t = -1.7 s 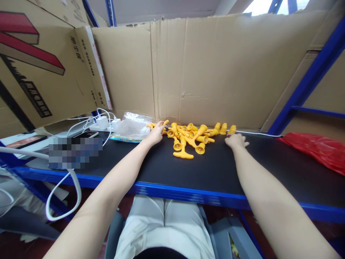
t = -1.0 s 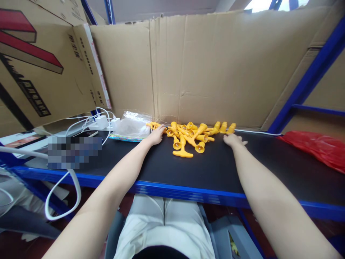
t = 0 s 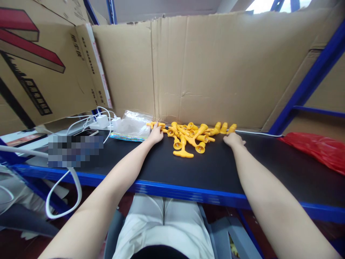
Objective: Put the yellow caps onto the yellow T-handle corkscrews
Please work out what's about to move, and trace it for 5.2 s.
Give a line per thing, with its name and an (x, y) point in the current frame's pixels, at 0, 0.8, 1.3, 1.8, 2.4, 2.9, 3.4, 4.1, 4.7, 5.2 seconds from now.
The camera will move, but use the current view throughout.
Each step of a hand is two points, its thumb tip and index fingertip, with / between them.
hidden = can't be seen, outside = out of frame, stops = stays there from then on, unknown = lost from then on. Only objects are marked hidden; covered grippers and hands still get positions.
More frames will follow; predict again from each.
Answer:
yellow T-handle corkscrew: (208, 131) (208, 131) (209, 131) (215, 129) (207, 111) (176, 126) stops
yellow bell-shaped cap: (215, 132) hidden hidden (228, 120) (217, 113) (185, 126) stops
left hand: (162, 132)/(163, 128) (165, 134)/(165, 128) (160, 135)/(165, 129) (164, 136)/(166, 132) (169, 119)/(168, 109) (178, 129)/(178, 120) (174, 129)/(176, 120) (173, 130)/(175, 122) (174, 129)/(173, 126) (174, 130)/(175, 123)

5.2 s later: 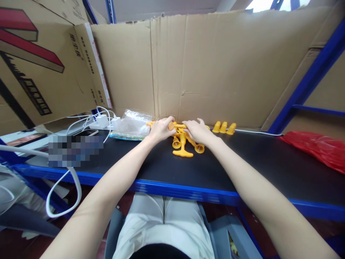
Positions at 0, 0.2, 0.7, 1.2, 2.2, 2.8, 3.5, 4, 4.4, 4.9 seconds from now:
yellow T-handle corkscrew: (174, 125) (174, 125) (173, 124) (167, 122) (151, 119) (155, 120) (158, 125) stops
yellow bell-shaped cap: (184, 127) (184, 126) (185, 124) (195, 119) (223, 134) (223, 131) (217, 130) stops
left hand: (173, 129)/(174, 123) (173, 130)/(174, 123) (173, 127)/(173, 123) (167, 125)/(167, 121) (153, 125)/(154, 122) (158, 130)/(160, 121) (162, 131)/(163, 126) (163, 131)/(163, 128) (165, 131)/(165, 127) (164, 132)/(164, 131)
right hand: (185, 129)/(182, 125) (186, 128)/(185, 128) (186, 127)/(185, 123) (195, 121)/(193, 117) (222, 132)/(226, 133) (219, 136)/(220, 136) (216, 135)/(219, 137) (216, 135)/(218, 137) (214, 126)/(214, 128) (205, 132)/(198, 131)

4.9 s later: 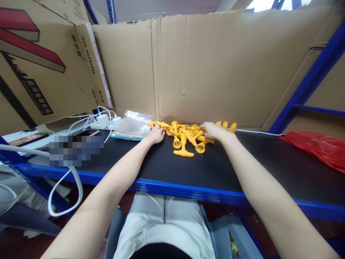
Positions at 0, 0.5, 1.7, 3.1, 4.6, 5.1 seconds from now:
yellow T-handle corkscrew: (194, 140) (194, 139) (173, 121) (174, 125) (154, 122) (155, 124)
yellow bell-shaped cap: (205, 130) (204, 130) (186, 125) (187, 125) (231, 132) (229, 132)
left hand: (165, 132)/(164, 131) (164, 132)/(165, 127) (173, 126)/(175, 119) (174, 129)/(174, 124) (158, 131)/(158, 123) (159, 132)/(160, 124)
right hand: (206, 132)/(199, 131) (206, 135)/(199, 133) (185, 128)/(186, 127) (187, 127)/(187, 124) (232, 130)/(236, 131) (224, 136)/(225, 136)

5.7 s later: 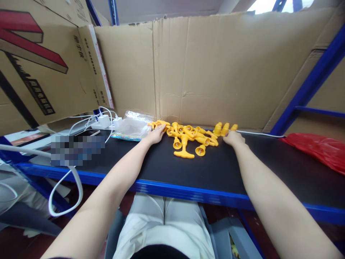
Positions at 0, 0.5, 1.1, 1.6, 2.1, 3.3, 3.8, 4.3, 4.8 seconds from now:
yellow T-handle corkscrew: hidden hidden hidden hidden hidden (176, 119) (184, 118) (180, 123) (178, 123)
yellow bell-shaped cap: hidden hidden hidden hidden hidden (167, 115) (184, 127) (191, 131) (190, 133)
left hand: (164, 132)/(165, 125) (165, 131)/(164, 124) (165, 134)/(168, 127) (163, 135)/(167, 127) (167, 130)/(167, 131) (164, 115)/(164, 117) (180, 126)/(181, 127) unknown
right hand: (224, 138)/(225, 137) (221, 136)/(224, 133) (222, 133)/(222, 133) (217, 131)/(216, 132) (217, 131)/(216, 132) (196, 120)/(194, 122) (185, 118)/(181, 127) (187, 126)/(185, 128) (185, 127)/(183, 129)

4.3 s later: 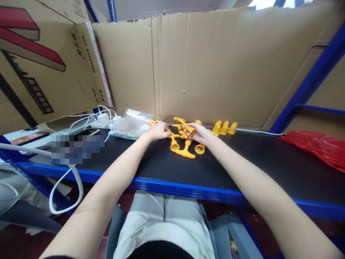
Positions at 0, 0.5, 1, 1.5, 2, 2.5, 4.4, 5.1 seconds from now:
yellow T-handle corkscrew: (180, 121) (178, 121) (176, 119) (172, 123) (172, 125) (172, 125) (155, 117) (156, 120)
yellow bell-shaped cap: (190, 129) (189, 131) (187, 130) (183, 127) (182, 127) (183, 127) hidden hidden
right hand: (186, 124)/(185, 126) (185, 125)/(183, 128) (182, 125)/(182, 129) (182, 130)/(181, 128) (184, 130)/(183, 127) (185, 130)/(184, 127) unknown

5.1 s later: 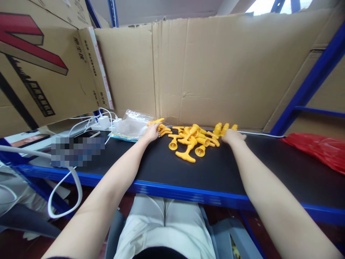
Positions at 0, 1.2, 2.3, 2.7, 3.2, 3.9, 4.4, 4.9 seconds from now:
yellow T-handle corkscrew: (175, 136) (175, 136) (171, 129) (170, 124) (172, 126) (174, 128) (168, 124) (158, 122)
yellow bell-shaped cap: (173, 145) (173, 145) (180, 128) (184, 130) (185, 129) (186, 128) (197, 126) (244, 122)
left hand: (156, 131)/(163, 123) (164, 133)/(164, 129) (170, 130)/(172, 127) (170, 127)/(172, 125) (174, 130)/(173, 126) (175, 131)/(173, 127) (168, 128)/(165, 128) (159, 126)/(160, 124)
right hand: (223, 137)/(226, 132) (215, 137)/(219, 126) (205, 131)/(206, 133) (183, 129)/(182, 130) (185, 132)/(184, 129) (186, 131)/(186, 127) (195, 126)/(196, 124) (239, 122)/(244, 124)

